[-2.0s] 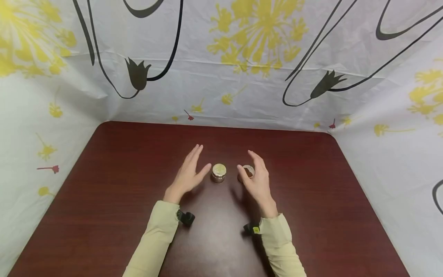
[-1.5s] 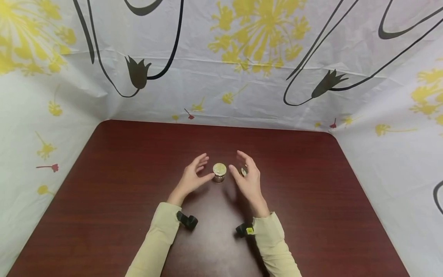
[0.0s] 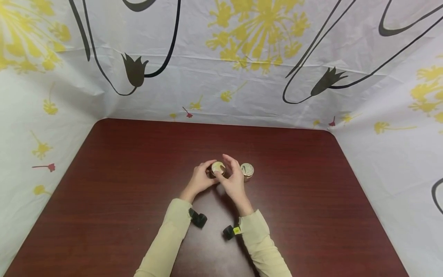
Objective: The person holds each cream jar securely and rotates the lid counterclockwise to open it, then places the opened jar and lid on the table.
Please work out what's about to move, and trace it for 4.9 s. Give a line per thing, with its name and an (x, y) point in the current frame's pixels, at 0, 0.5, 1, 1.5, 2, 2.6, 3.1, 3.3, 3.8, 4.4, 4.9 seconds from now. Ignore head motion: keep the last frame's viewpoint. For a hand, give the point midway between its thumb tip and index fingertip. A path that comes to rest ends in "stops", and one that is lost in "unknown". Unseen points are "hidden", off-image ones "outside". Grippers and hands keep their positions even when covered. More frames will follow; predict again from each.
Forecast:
gold cream jar with white inner top: (216, 173) (214, 174) (215, 169) (221, 166) (222, 169) (222, 171) (223, 173) (223, 174) (224, 178) (223, 173) (222, 177)
round gold jar lid: (218, 167) (217, 169) (217, 164) (223, 161) (224, 164) (224, 166) (224, 169) (225, 170) (226, 172) (224, 168) (223, 172)
left hand: (222, 170) (221, 172) (222, 168) (228, 165) (231, 168) (228, 174) (230, 179) (231, 181) (231, 184) (229, 173) (231, 181)
right hand: (223, 164) (222, 164) (222, 162) (225, 161) (225, 165) (225, 167) (225, 170) (225, 171) stops

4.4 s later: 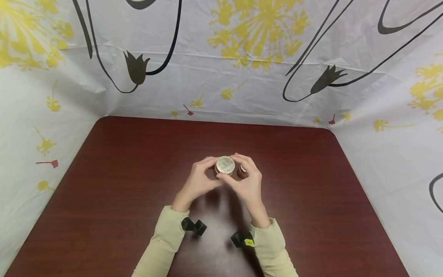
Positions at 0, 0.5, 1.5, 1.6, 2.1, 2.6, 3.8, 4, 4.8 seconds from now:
left hand: (230, 169) (231, 178) (229, 172) (229, 172) (230, 176) (233, 180) (227, 174) (227, 175) (226, 170)

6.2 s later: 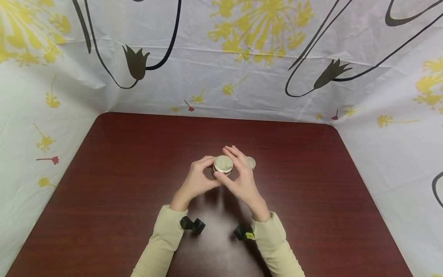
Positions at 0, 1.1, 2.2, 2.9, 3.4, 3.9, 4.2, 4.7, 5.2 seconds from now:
gold cream jar with white inner top: (222, 168) (220, 166) (221, 168) (220, 170) (216, 170) (208, 167) (199, 167) (182, 167) (165, 169)
round gold jar lid: (224, 163) (221, 161) (222, 163) (220, 165) (222, 165) (232, 165) (241, 167) (261, 173) (282, 180)
left hand: (229, 170) (227, 166) (228, 169) (227, 172) (225, 172) (216, 170) (207, 170) (189, 168) (174, 169)
right hand: (223, 162) (225, 164) (225, 166) (223, 167) (224, 167) (235, 165) (243, 168) (264, 174) (285, 180)

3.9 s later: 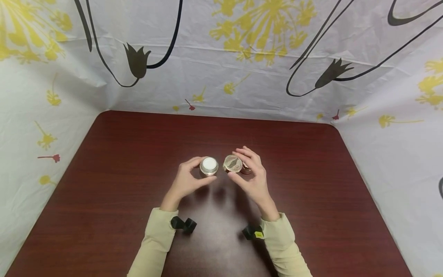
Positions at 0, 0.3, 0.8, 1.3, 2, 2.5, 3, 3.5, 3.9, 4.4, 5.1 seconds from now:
gold cream jar with white inner top: (209, 166) (200, 166) (183, 166) (166, 168) (163, 170) (163, 170) (163, 171) (163, 170) (163, 171) (165, 172) (166, 174)
round gold jar lid: (233, 164) (242, 166) (262, 172) (282, 179) (293, 185) (292, 186) (290, 188) stops
left hand: (217, 169) (208, 169) (190, 167) (175, 168) (171, 171) unknown
right hand: (235, 165) (244, 168) (264, 174) (285, 180) (296, 186) (296, 187) (296, 189) stops

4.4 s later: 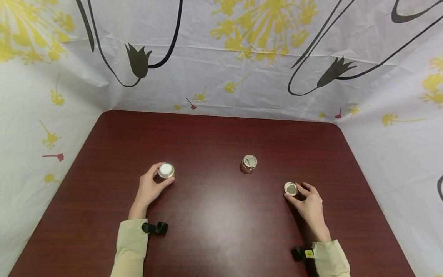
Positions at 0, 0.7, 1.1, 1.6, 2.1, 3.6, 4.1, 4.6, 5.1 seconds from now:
left hand: (173, 172) (173, 173) (173, 173) (191, 158) (237, 160) (253, 164) stops

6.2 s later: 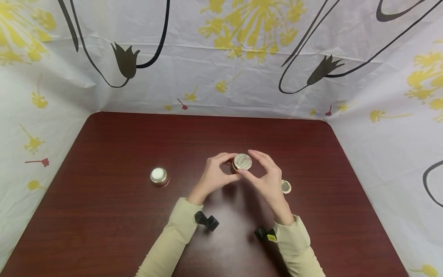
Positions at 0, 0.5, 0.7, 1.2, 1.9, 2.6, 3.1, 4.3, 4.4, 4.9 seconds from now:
rose-gold cream jar with lid: (242, 163) (233, 159) (231, 157) (226, 154) (223, 154) (222, 150) (220, 151) stops
left hand: (246, 165) (236, 161) (233, 160) (230, 157) (227, 156) (224, 152) stops
right hand: (248, 162) (235, 157) (232, 157) (227, 154) (224, 153) (225, 150) stops

